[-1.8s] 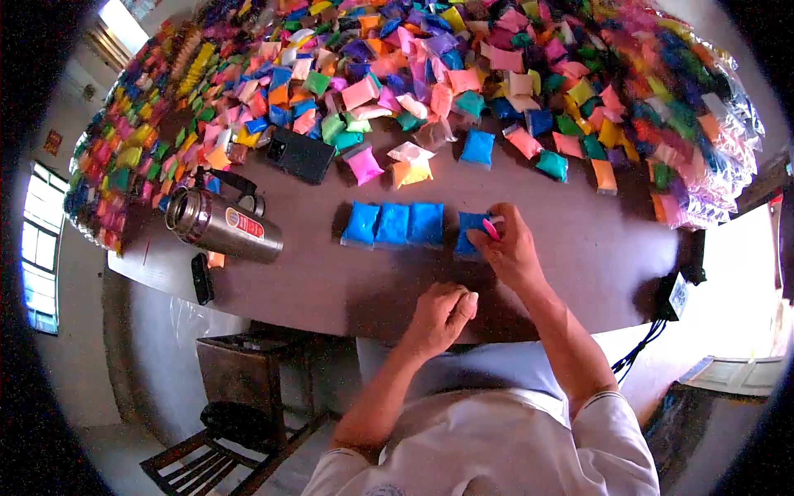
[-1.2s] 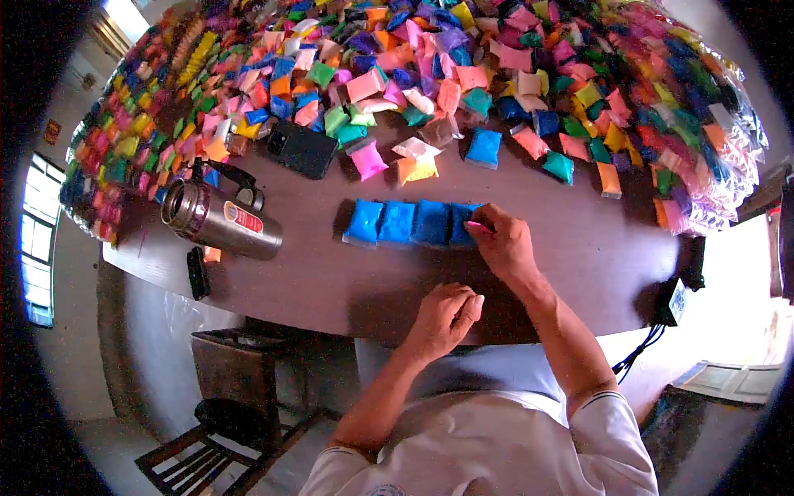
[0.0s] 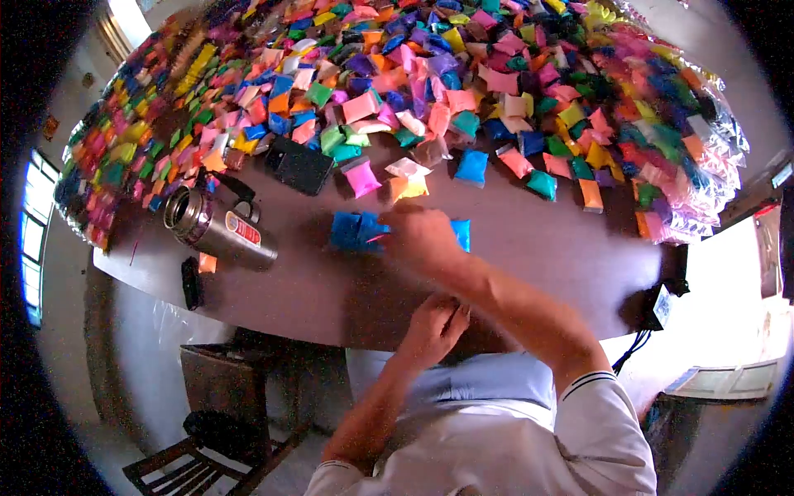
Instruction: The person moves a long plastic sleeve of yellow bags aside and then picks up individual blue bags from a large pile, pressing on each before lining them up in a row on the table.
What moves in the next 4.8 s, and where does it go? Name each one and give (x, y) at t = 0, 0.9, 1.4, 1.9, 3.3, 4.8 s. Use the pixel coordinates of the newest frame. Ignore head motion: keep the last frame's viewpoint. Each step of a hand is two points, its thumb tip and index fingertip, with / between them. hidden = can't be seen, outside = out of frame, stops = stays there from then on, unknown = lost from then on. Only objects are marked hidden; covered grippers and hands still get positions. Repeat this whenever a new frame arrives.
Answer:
small blue bag: (458, 236) (430, 235) stops
small blue bag: hidden hidden hidden hidden (474, 284) (568, 154)
small pink plastic tool: (377, 237) (446, 232) hidden hidden (526, 288) (500, 183)
left hand: (465, 311)/(465, 309) (471, 310)/(463, 320) (472, 311)/(463, 318) (470, 307)/(467, 316) (464, 301)/(461, 310) (529, 301)/(517, 299)
right hand: (385, 237)/(384, 222) (443, 238)/(443, 219) (581, 109)/(585, 100) (587, 103)/(598, 91) (502, 291)/(498, 262) (497, 167)/(493, 168)

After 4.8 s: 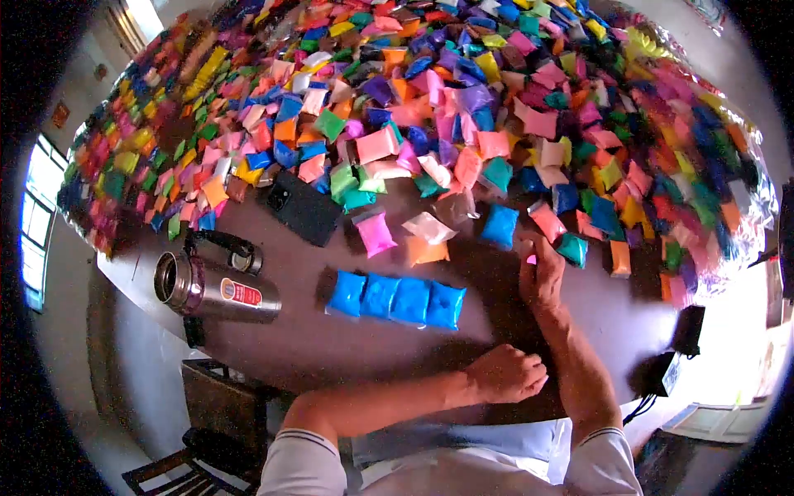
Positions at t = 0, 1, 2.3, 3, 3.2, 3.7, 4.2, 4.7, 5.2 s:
small blue bag: hidden hidden (363, 174) (560, 304) (551, 315) (549, 306) (545, 300) stops
small pink plastic tool: (531, 259) (316, 220) (402, 166) (592, 289) (584, 297) (572, 291) (581, 287) (575, 293) (569, 299)
left hand: (542, 382)/(531, 378) (532, 380)/(527, 375) (540, 371)/(532, 369) (546, 338)/(539, 353) (543, 335)/(536, 351) (537, 332)/(534, 344) (537, 317)/(540, 332) (538, 324)/(535, 339) (537, 326)/(534, 340)
right hand: (530, 242)/(525, 238) (321, 240)/(331, 207) (381, 184)/(372, 166) (563, 312)/(561, 292) (557, 324)/(553, 308) (548, 306)/(541, 306) (563, 302)/(551, 303) (551, 300)/(546, 309) (543, 300)/(538, 310)

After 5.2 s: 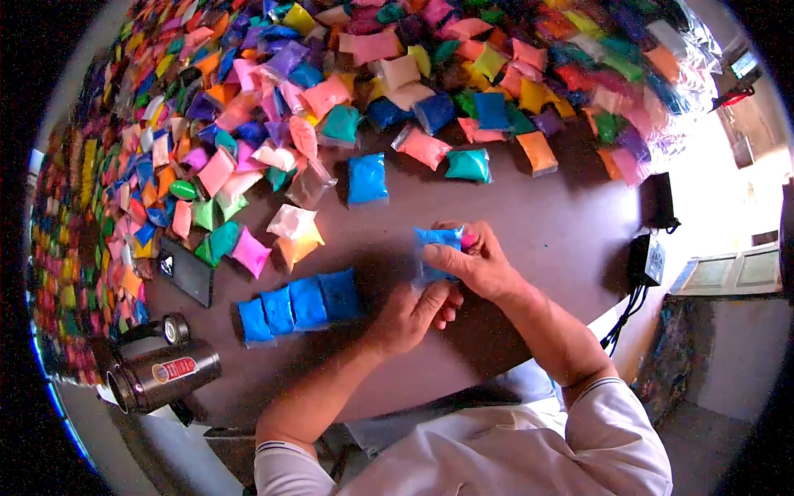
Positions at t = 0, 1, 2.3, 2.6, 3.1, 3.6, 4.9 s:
small blue bag: (438, 254) (434, 248) (453, 262) (437, 252) (455, 247) (397, 270) (379, 282)
small pink plastic tool: (468, 238) (468, 233) (476, 232) (470, 230) (487, 218) (413, 260) (420, 242)
left hand: (444, 281)/(453, 294) (436, 274)/(448, 302) (445, 288)/(449, 312) (442, 281)/(447, 309) (447, 287)/(446, 317) (481, 340)/(463, 340) (475, 343)/(461, 340)
right hand: (429, 254)/(434, 265) (431, 247)/(433, 259) (437, 272)/(458, 257) (444, 258)/(443, 236) (457, 232)/(461, 235) (390, 272)/(393, 248) (386, 257)/(386, 254)

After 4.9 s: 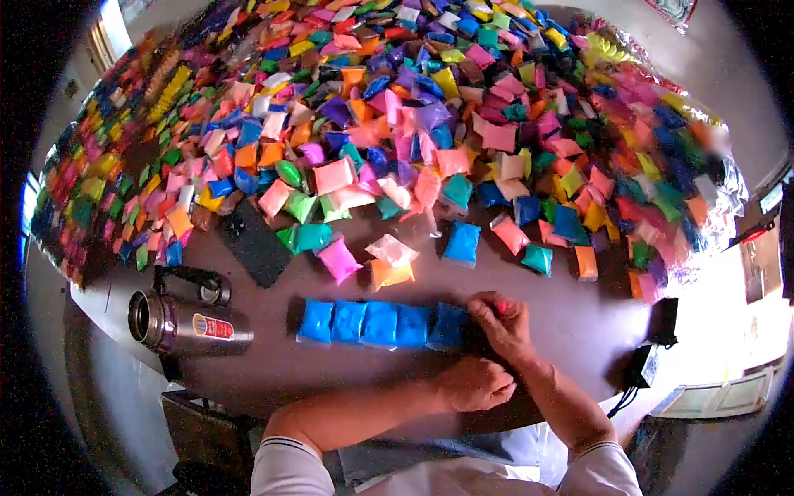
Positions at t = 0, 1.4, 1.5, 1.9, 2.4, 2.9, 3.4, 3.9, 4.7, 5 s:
small pink plastic tool: (501, 304) (411, 130) (449, 123) (470, 113) (491, 103) hidden hidden hidden hidden hidden
right hand: (472, 307)/(470, 305) (415, 130)/(411, 128) (443, 128)/(445, 120) (435, 130)/(440, 116) (479, 108)/(487, 102) (583, 125)/(575, 128) (497, 139)/(498, 122) (558, 123)/(562, 127) (564, 125)/(572, 117) (505, 143)/(508, 125)

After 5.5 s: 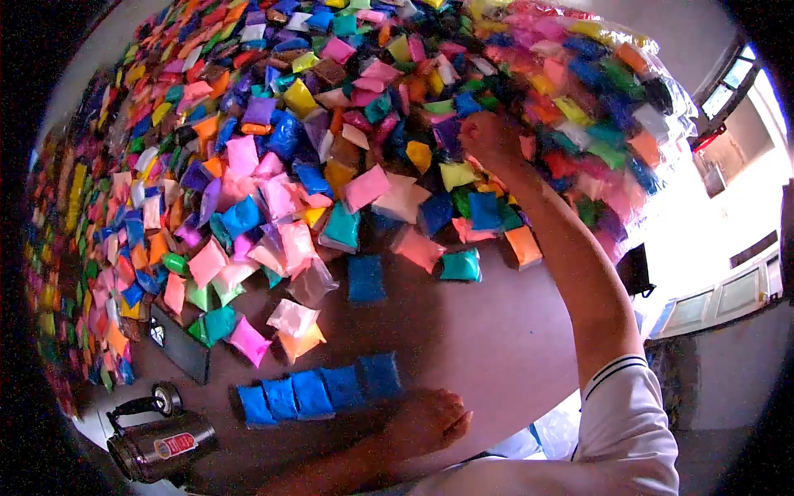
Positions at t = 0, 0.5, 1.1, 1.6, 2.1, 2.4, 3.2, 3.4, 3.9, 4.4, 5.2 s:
small blue bag: hidden hidden (456, 114) (465, 171) (476, 349) (476, 379) (477, 373) (480, 371) (476, 369) (492, 379) (479, 375)
small pink plastic tool: hidden hidden (490, 108) (508, 209) (515, 330) (508, 374) (516, 375) (511, 374) (520, 366) (521, 368) (514, 382)
left hand: (467, 418)/(451, 420) (465, 417)/(450, 420) (466, 420)/(454, 420) (468, 421)/(454, 422) (461, 411)/(458, 411) (467, 409)/(459, 408) (469, 403)/(458, 409) (465, 402)/(456, 405) stops
right hand: (459, 136)/(465, 130) (401, 130)/(411, 113) (470, 126)/(481, 134) (489, 172)/(484, 171) (501, 341)/(485, 329) (485, 396)/(484, 386) (491, 384)/(481, 387) (471, 394)/(472, 391) (500, 383)/(482, 361) (507, 399)/(477, 375) (486, 399)/(487, 395)

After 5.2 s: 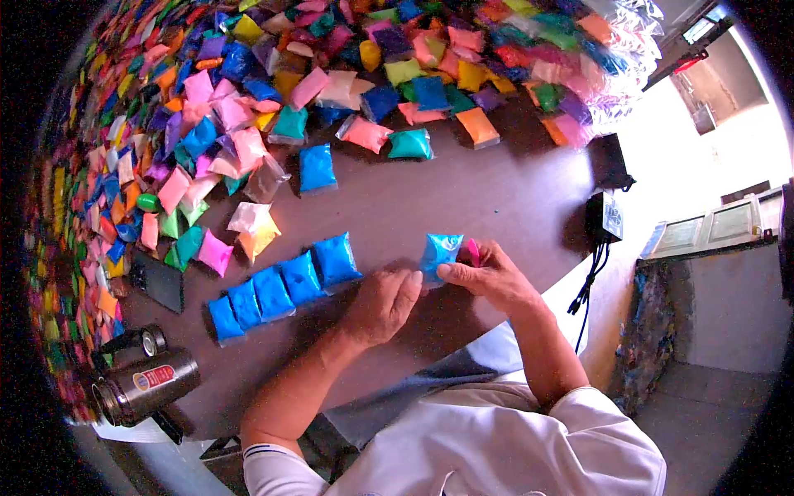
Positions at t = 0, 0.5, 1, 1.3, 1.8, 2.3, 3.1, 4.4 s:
small blue bag: (440, 257) (442, 260) (443, 255) (444, 258) (443, 259) (477, 177) (436, 75) (436, 75)
small pink plastic tool: (473, 252) (471, 249) (469, 254) (473, 249) (475, 246) (507, 181) hidden hidden
left hand: (419, 276)/(415, 288) (424, 284)/(413, 295) (422, 275)/(416, 286) (426, 276)/(416, 293) (423, 279)/(413, 292) (429, 287)/(417, 294) (405, 292)/(410, 299) (419, 316)/(412, 315)
right hand: (441, 269)/(446, 271) (436, 258)/(443, 265) (437, 270)/(437, 271) (443, 259)/(438, 262) (446, 252)/(441, 264) (474, 176)/(475, 180) (451, 33)/(460, 32) outside

